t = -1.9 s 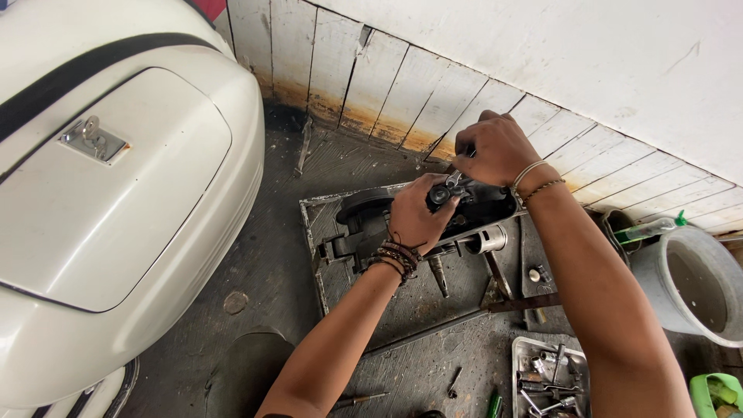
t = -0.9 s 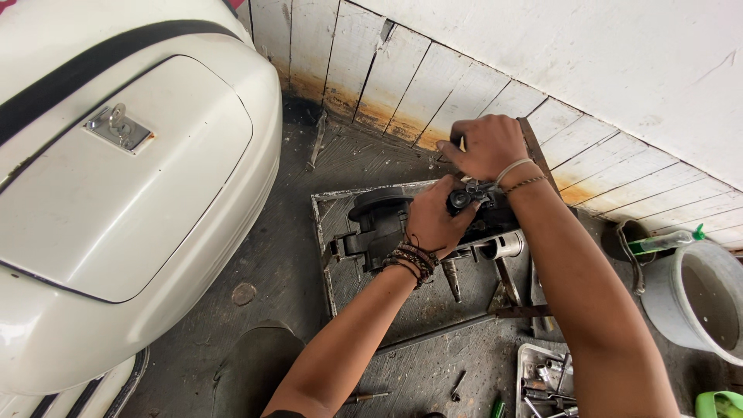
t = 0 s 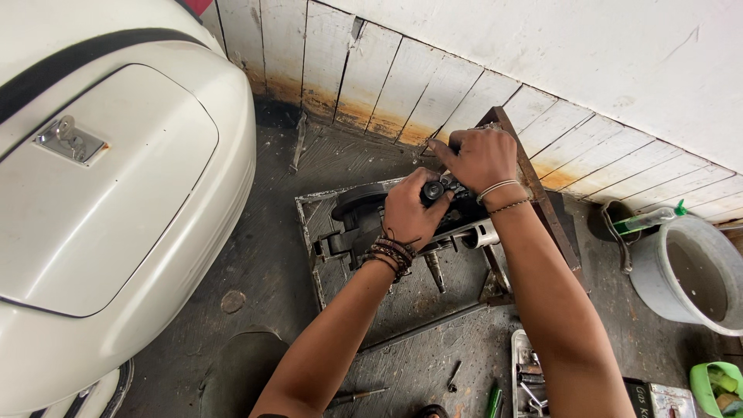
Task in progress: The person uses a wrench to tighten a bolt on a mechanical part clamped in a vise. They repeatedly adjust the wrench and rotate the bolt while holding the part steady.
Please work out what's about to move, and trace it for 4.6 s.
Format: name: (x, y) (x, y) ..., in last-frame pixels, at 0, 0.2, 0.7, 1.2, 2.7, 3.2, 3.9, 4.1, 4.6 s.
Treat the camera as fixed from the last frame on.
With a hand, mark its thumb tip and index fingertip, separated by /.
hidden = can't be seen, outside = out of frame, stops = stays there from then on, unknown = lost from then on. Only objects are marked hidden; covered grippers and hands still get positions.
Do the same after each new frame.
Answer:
left hand: (448, 187)/(440, 183) (449, 187)/(438, 183) (447, 187)/(441, 182) (446, 187)/(440, 183) (446, 188)/(439, 164) (445, 191)/(439, 177) stops
right hand: (435, 143)/(459, 155) (439, 147)/(461, 159) (448, 162)/(469, 184) (457, 185)/(472, 191) (477, 165)/(469, 164) (445, 154)/(446, 154) (460, 167)/(463, 167) (462, 178)/(466, 175) (456, 194)/(461, 185)

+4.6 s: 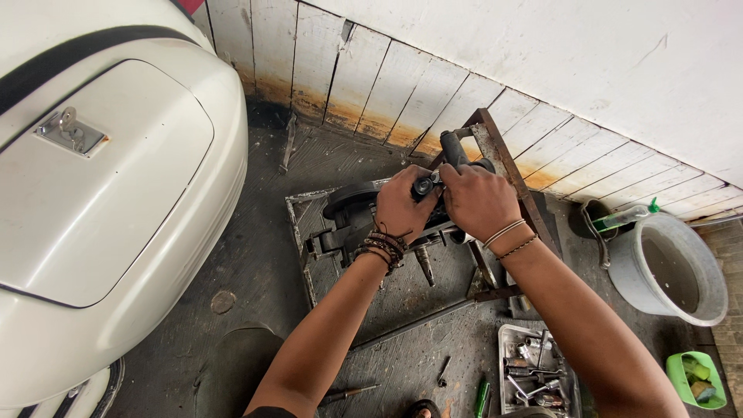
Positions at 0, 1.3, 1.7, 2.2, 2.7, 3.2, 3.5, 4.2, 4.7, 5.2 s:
right hand: (445, 190)/(450, 181) (454, 186)/(461, 183) (452, 167)/(453, 165) (437, 165)/(441, 162) (431, 158)/(436, 157) (430, 163)/(431, 159) (429, 163)/(428, 159) (451, 167)/(448, 162) (448, 184)/(449, 176) (453, 200)/(448, 188)

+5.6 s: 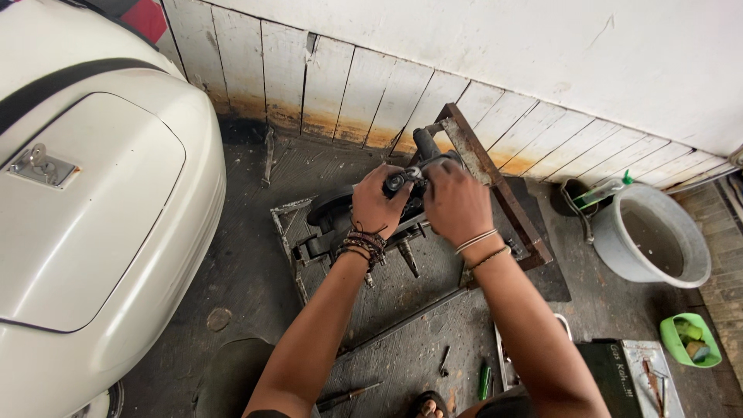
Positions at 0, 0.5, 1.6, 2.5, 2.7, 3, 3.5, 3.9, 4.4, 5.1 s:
small silver open-end wrench: (418, 175) (416, 162) (404, 155) (403, 152) (404, 160) (404, 160) (404, 165) (404, 167) (408, 169) (414, 175)
left hand: (406, 177)/(402, 172) (407, 177)/(396, 158) (410, 182)/(398, 177) stops
right hand: (426, 188)/(430, 178) (423, 154)/(417, 157) (391, 145)/(393, 143) (389, 165)/(398, 128) (392, 162)/(403, 138) (397, 157)/(404, 137) (388, 157)/(407, 141) (388, 154)/(410, 143) (402, 160)/(425, 148) (431, 186)/(431, 178)

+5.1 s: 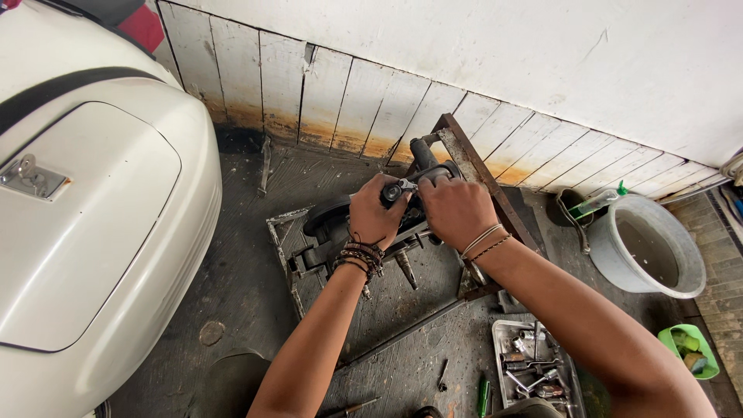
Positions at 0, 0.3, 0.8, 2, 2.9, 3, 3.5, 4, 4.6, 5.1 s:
small silver open-end wrench: (412, 186) (418, 187) (413, 176) (388, 165) (409, 180) (410, 181) (412, 184) (414, 184) (410, 170) (387, 165)
right hand: (429, 197)/(429, 188) (429, 194)/(437, 189) (420, 165)/(419, 163) (386, 167)/(397, 161) (404, 162)/(426, 166) (411, 169)/(432, 171) (421, 180)/(437, 187) (427, 188)/(441, 194) (407, 160)/(414, 157) (386, 169)/(398, 159)

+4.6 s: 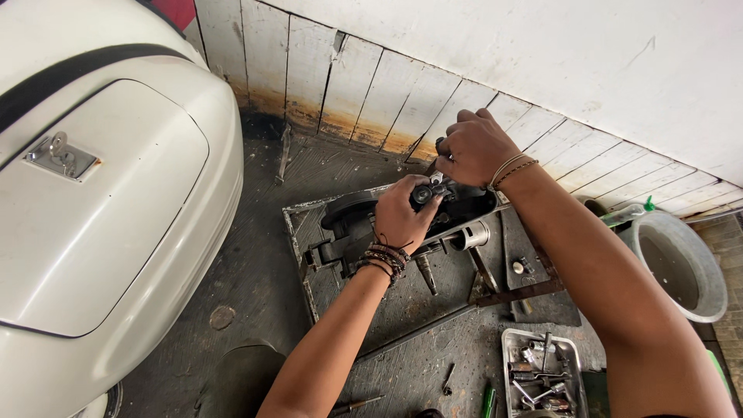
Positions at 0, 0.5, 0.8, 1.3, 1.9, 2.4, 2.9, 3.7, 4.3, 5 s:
small silver open-end wrench: (440, 172) (417, 164) (418, 165) (429, 183) (437, 184) (441, 186) (439, 187) (443, 175) (428, 178) (433, 186)
right hand: (438, 161)/(445, 158) (416, 168)/(427, 160) (414, 168)/(434, 159) (416, 165)/(443, 165) (433, 160)/(457, 170) (451, 167)/(472, 188) (450, 184)/(469, 207) (450, 161)/(455, 161) (414, 161)/(434, 156) (426, 163)/(446, 167)

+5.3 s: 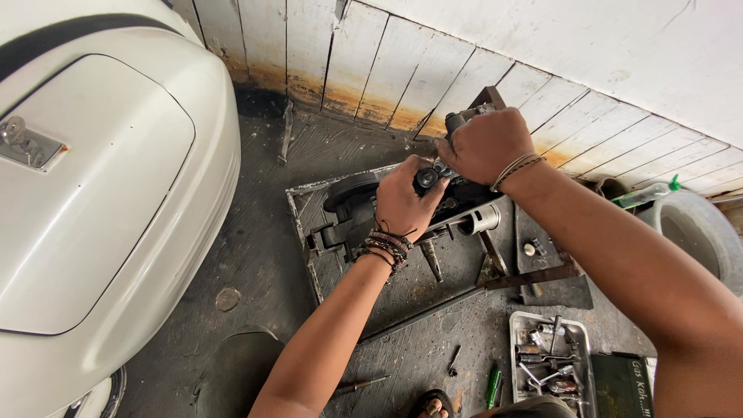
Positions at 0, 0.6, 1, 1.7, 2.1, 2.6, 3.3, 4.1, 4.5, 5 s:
right hand: (440, 141)/(469, 155) (454, 167)/(478, 190) (465, 166)/(489, 180) (442, 145)/(454, 137) (420, 148)/(437, 137) (424, 142)/(459, 141) (453, 156)/(487, 175) (466, 170)/(469, 170) (453, 145)/(460, 144) (422, 147)/(449, 137)

